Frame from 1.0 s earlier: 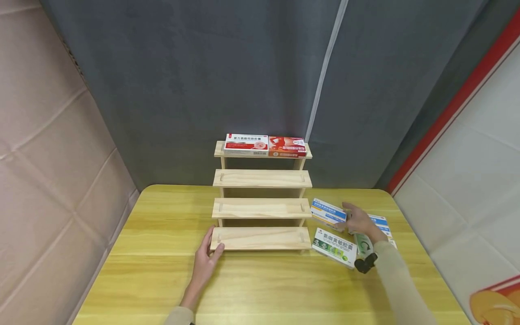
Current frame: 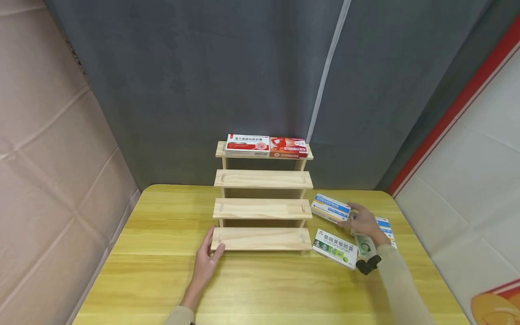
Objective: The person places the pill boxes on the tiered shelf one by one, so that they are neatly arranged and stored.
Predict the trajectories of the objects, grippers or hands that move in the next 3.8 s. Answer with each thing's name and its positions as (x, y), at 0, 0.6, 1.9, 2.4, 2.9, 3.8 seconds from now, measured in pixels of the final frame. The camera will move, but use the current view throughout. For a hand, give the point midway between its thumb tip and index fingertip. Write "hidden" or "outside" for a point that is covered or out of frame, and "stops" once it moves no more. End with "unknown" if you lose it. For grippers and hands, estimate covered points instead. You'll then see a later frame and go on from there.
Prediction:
blue and white pill box: (331, 209) (341, 195) (351, 177) (350, 168) (343, 163) (315, 165)
right hand: (345, 215) (355, 204) (362, 192) (359, 184) (353, 179) (331, 179)

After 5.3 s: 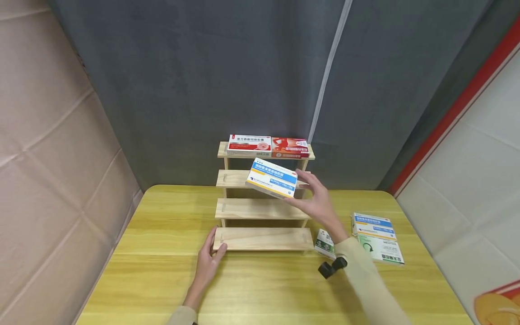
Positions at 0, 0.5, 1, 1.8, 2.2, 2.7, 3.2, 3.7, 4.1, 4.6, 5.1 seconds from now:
blue and white pill box: (272, 179) (258, 179) (249, 179) stops
right hand: (291, 185) (276, 184) (267, 182) (262, 178) (263, 177) (266, 178) (286, 179) (301, 180) (316, 180) (339, 184) (357, 191)

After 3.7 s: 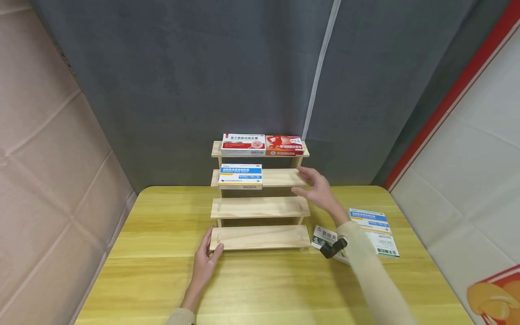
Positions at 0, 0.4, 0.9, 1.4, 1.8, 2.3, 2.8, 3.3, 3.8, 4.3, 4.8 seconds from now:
blue and white pill box: (369, 221) (369, 221) (369, 221) (369, 221) (369, 221) (369, 221) (369, 221) (368, 219) (366, 219) (359, 216) (352, 213)
right hand: (295, 178) (311, 178) (334, 181) (351, 188) (363, 195) (372, 204) (380, 216) (381, 219) (377, 221) (376, 221) (370, 221)

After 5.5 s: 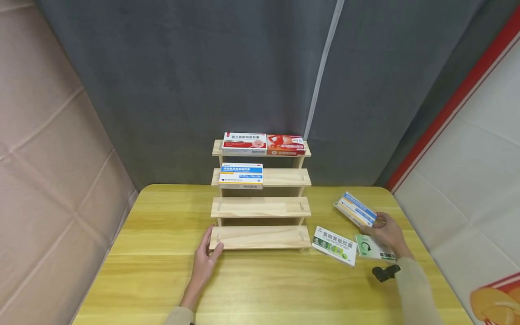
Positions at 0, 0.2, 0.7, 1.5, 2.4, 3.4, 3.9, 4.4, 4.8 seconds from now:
blue and white pill box: (355, 210) (356, 206) (355, 199) (350, 188) (338, 177) (308, 182) (303, 179) (295, 177) (291, 176)
right hand: (371, 222) (371, 219) (369, 212) (363, 205) (351, 193) (330, 188) (324, 181) (315, 178) (310, 177)

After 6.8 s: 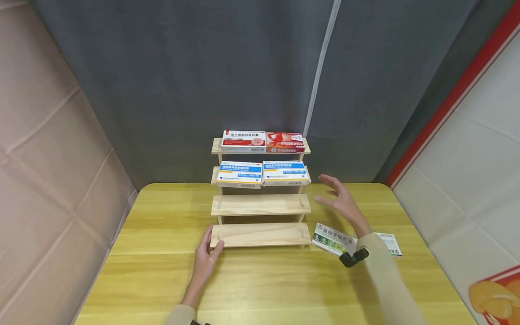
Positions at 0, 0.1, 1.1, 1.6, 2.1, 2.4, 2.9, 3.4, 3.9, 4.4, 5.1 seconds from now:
white and green pill box with large lettering: (334, 241) (334, 241) (334, 241) (334, 241) (334, 241) (334, 241) (334, 241) (337, 237) (333, 226) (324, 222) (298, 216)
right hand: (319, 186) (321, 189) (333, 221) (339, 235) (342, 243) (344, 246) (346, 249) (350, 244) (345, 237) (336, 234) (313, 225)

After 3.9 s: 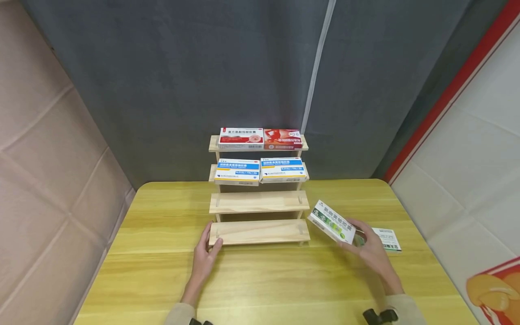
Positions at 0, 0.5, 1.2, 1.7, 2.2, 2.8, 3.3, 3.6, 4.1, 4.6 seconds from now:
white and green pill box with large lettering: (331, 223) (323, 218) (297, 213) (283, 212) (266, 212) (247, 208) (241, 205) stops
right hand: (344, 233) (334, 230) (312, 222) (298, 219) (279, 219) (259, 212) (253, 209) (253, 207) (258, 206) (270, 208)

